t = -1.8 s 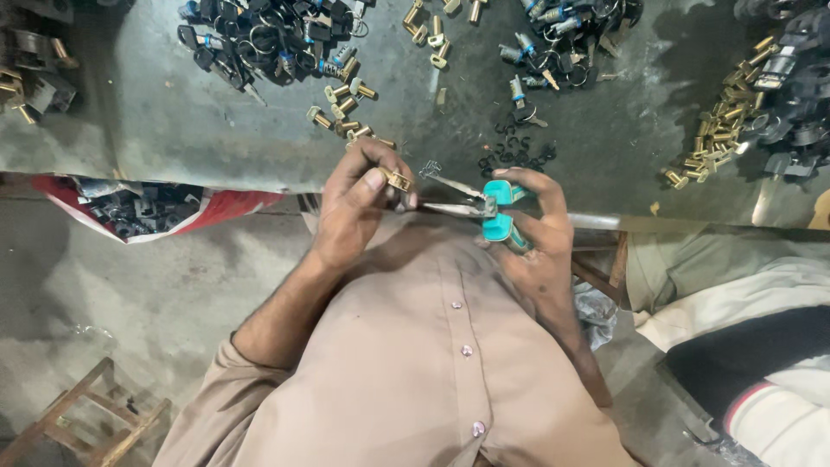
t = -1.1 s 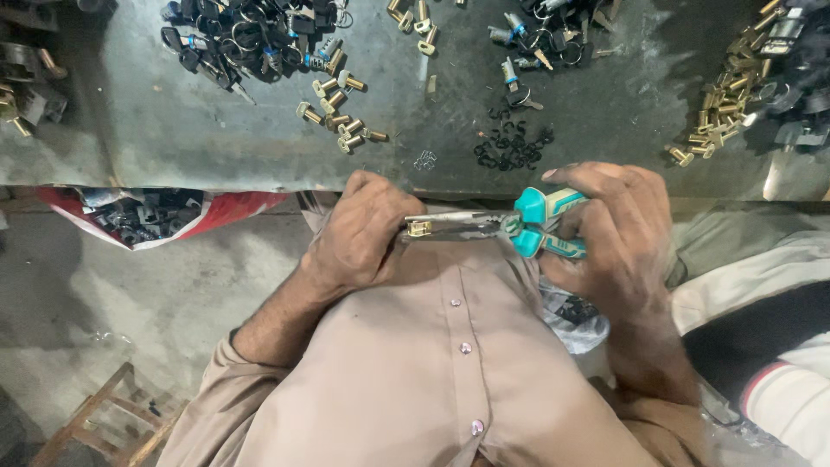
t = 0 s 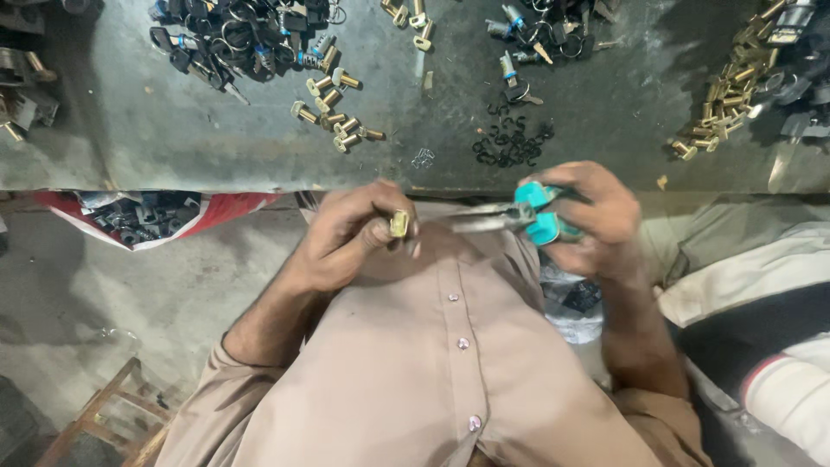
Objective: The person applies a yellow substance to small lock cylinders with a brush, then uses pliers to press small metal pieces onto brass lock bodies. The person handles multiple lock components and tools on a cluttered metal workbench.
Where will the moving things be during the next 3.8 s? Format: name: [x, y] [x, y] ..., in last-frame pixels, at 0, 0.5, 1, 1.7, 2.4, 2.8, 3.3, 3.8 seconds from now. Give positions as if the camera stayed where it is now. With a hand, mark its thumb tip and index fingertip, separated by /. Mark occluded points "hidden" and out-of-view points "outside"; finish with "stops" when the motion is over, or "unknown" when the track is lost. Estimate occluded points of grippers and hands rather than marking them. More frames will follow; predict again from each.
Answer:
teal-handled needle-nose pliers: [521, 214] [498, 222] [531, 230] [512, 188] [527, 186] [521, 191] [489, 189] [487, 169]
brass lock body: [399, 224] [418, 224] [438, 250] hidden hidden hidden hidden hidden
brass lock body: hidden hidden hidden hidden hidden hidden [357, 130] [400, 166]
left hand: [393, 231]/[409, 228] [421, 230]/[422, 209] [428, 245]/[438, 231] [392, 46]/[388, 6] [343, 76]/[339, 48] [353, 84]/[331, 57] [344, 141]/[355, 113] [373, 161]/[395, 152]
right hand: [525, 223]/[531, 204] [503, 231]/[512, 205] [542, 228]/[574, 174] [518, 207]/[547, 183] [514, 204]/[548, 193] [505, 212]/[529, 201] [469, 217]/[465, 194] [493, 187]/[497, 157]

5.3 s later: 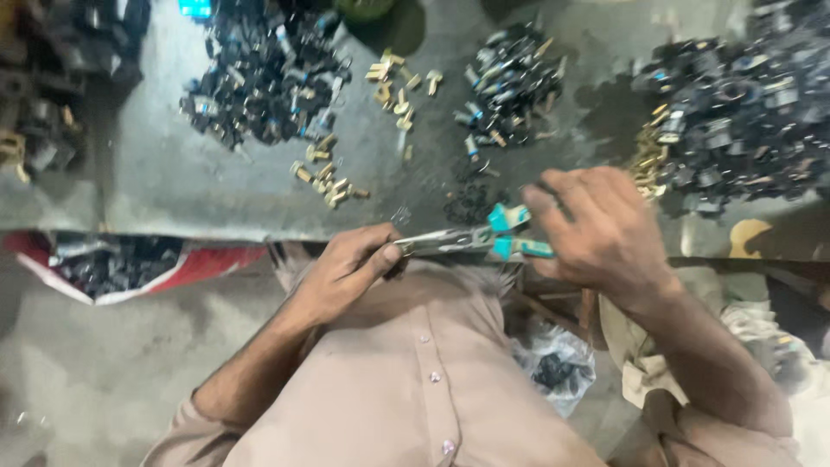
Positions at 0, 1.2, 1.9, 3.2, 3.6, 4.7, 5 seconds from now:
teal-handled needle-nose pliers: [485, 236] [464, 221] [502, 244] [503, 226] [487, 268] [460, 229] [450, 226]
brass lock body: [401, 246] [385, 204] [399, 252] hidden hidden hidden hidden
left hand: [399, 248]/[396, 266] [382, 209]/[385, 205] [389, 251]/[400, 237] [367, 158]/[370, 143] [346, 159]/[339, 132] [364, 201]/[373, 191] [375, 214]/[373, 197]
right hand: [524, 243]/[532, 190] [451, 261]/[461, 229] [525, 254]/[556, 229] [521, 238]/[535, 203] [481, 276]/[489, 265] [455, 255]/[460, 239] [447, 250]/[454, 232]

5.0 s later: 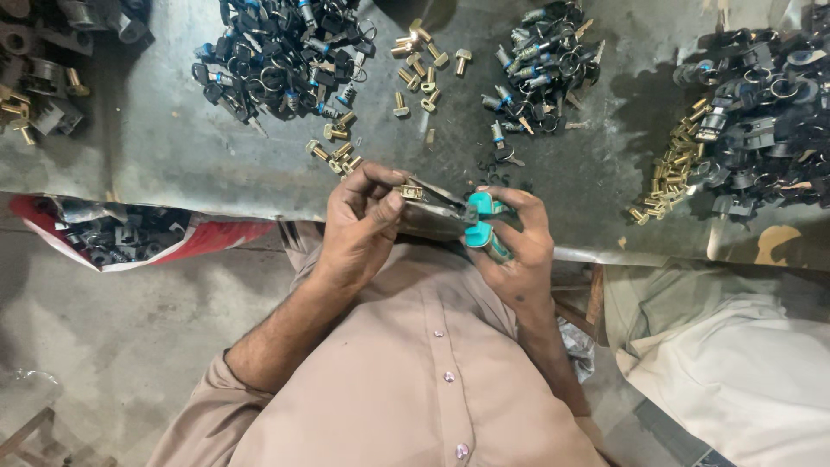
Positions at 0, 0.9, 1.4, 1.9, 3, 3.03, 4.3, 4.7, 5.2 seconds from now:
teal-handled needle-nose pliers: [471, 217] [542, 250] [554, 268] [548, 263] [490, 255] [484, 254] [516, 277] [527, 282] [540, 290]
brass lock body: [410, 192] [440, 251] [450, 274] [446, 271] [393, 231] [394, 227] [423, 285] [430, 282] [441, 304]
left hand: [395, 200]/[393, 181] [422, 248]/[441, 231] [443, 280]/[453, 264] [442, 278]/[446, 267] [398, 244]/[397, 229] [397, 238]/[394, 223] [411, 286]/[420, 274] [419, 283]/[425, 271] [429, 304]/[439, 293]
right hand: [466, 241]/[475, 223] [574, 249]/[620, 223] [636, 219]/[633, 198] [659, 215]/[624, 206] [481, 269]/[480, 251] [469, 270]/[468, 249] [541, 278]/[559, 264] [548, 285]/[587, 264] [598, 248]/[602, 222]

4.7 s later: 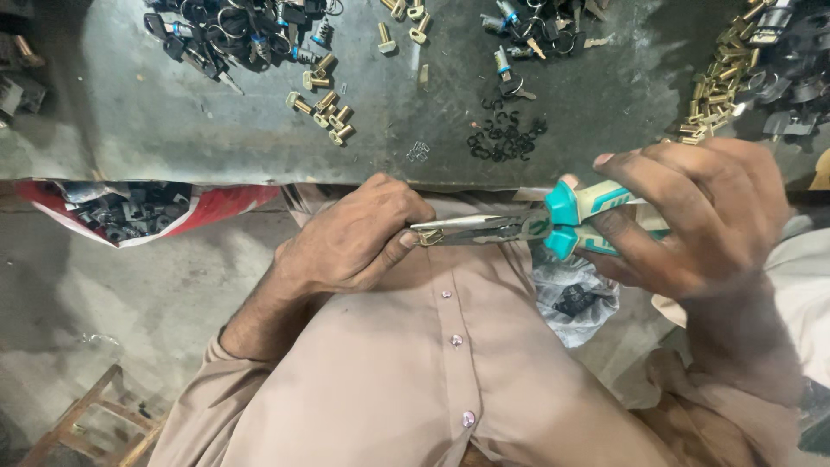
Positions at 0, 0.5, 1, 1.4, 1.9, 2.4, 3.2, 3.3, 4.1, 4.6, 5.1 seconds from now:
teal-handled needle-nose pliers: [538, 228] [554, 237] [559, 187] [510, 211] [515, 199] [492, 168] [509, 175] [513, 177] [509, 203] [515, 209] [553, 210]
brass lock body: [429, 236] [442, 259] [436, 190] [396, 120] [342, 27] stops
brass lock body: hidden hidden hidden hidden hidden [370, 128] [409, 175] [412, 179] [418, 212] [421, 222] [449, 233]
left hand: [419, 238]/[425, 223] [432, 259]/[443, 246] [415, 194]/[421, 176] [336, 55]/[328, 28] [330, 73]/[314, 53] [355, 132]/[358, 112] [388, 172]/[403, 158] [393, 180]/[411, 161] [402, 214]/[410, 200] [404, 218]/[416, 205] [435, 238]/[447, 218]
right hand: [563, 231]/[609, 203] [623, 182]/[628, 151] [593, 189]/[628, 139] [514, 225]/[530, 210] [510, 222]/[515, 202] [475, 206]/[486, 176] [530, 194]/[536, 163] [534, 197]/[541, 166] [539, 213]/[530, 176] [537, 206]/[578, 182] [641, 138]/[640, 127]

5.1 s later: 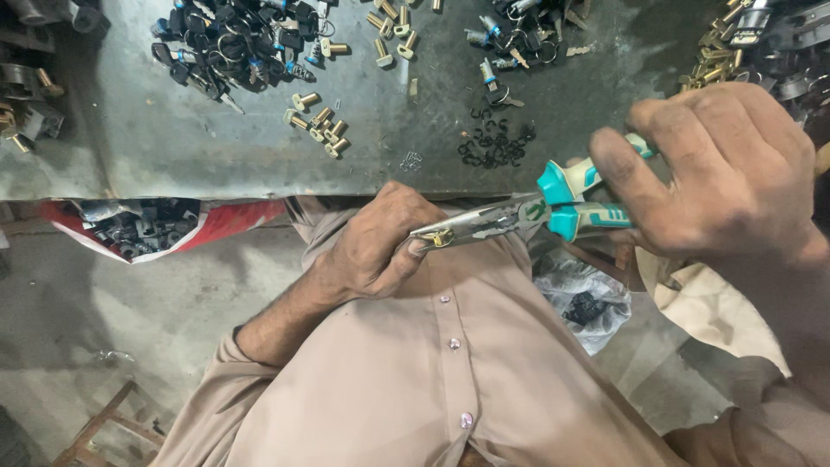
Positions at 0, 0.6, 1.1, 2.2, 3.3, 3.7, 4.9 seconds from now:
teal-handled needle-nose pliers: [534, 210] [529, 204] [521, 204] [525, 230] [536, 219] [502, 197] [464, 203]
brass lock body: [438, 237] [446, 224] [425, 207] [432, 245] [447, 253] hidden hidden
left hand: [424, 242]/[437, 223] [423, 218]/[424, 245] [409, 216]/[410, 196] [419, 250]/[423, 227] [427, 251]/[438, 224] [366, 81]/[355, 58] [317, 157]/[323, 145]
right hand: [614, 138]/[612, 128] [564, 209]/[591, 181] [523, 225]/[522, 191] [548, 209]/[571, 208] [571, 208]/[606, 151] [516, 213]/[540, 190] [463, 230]/[455, 207]

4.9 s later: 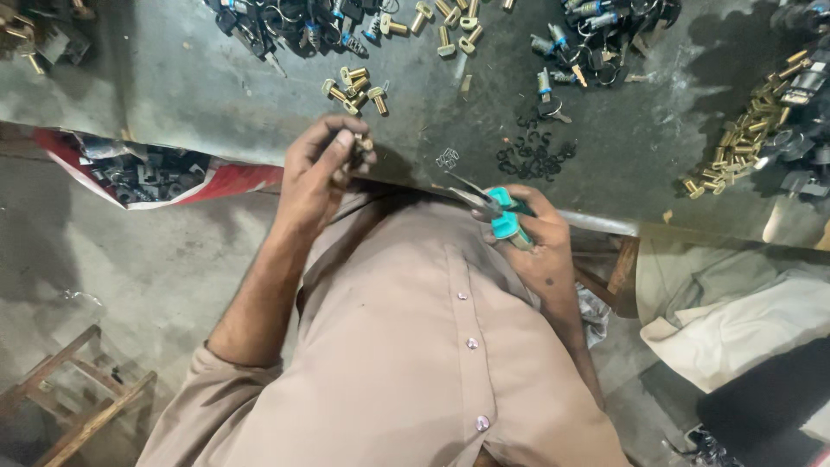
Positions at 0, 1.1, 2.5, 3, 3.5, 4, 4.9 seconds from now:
teal-handled needle-nose pliers: [493, 211] [519, 217] [499, 219] [517, 228] [560, 176] [558, 198] [658, 121]
brass lock body: [363, 144] [439, 200] [418, 202] [444, 217] hidden hidden hidden
left hand: [354, 139]/[361, 127] [425, 213]/[437, 188] [423, 214]/[424, 201] [442, 227]/[447, 206] [447, 65]/[445, 41] [392, 125]/[398, 91] [358, 19]/outside
right hand: [486, 238]/[483, 214] [536, 241]/[540, 217] [494, 253]/[500, 223] [537, 250]/[543, 224] [549, 208]/[566, 190] [539, 225]/[549, 200] [618, 154]/[653, 152]

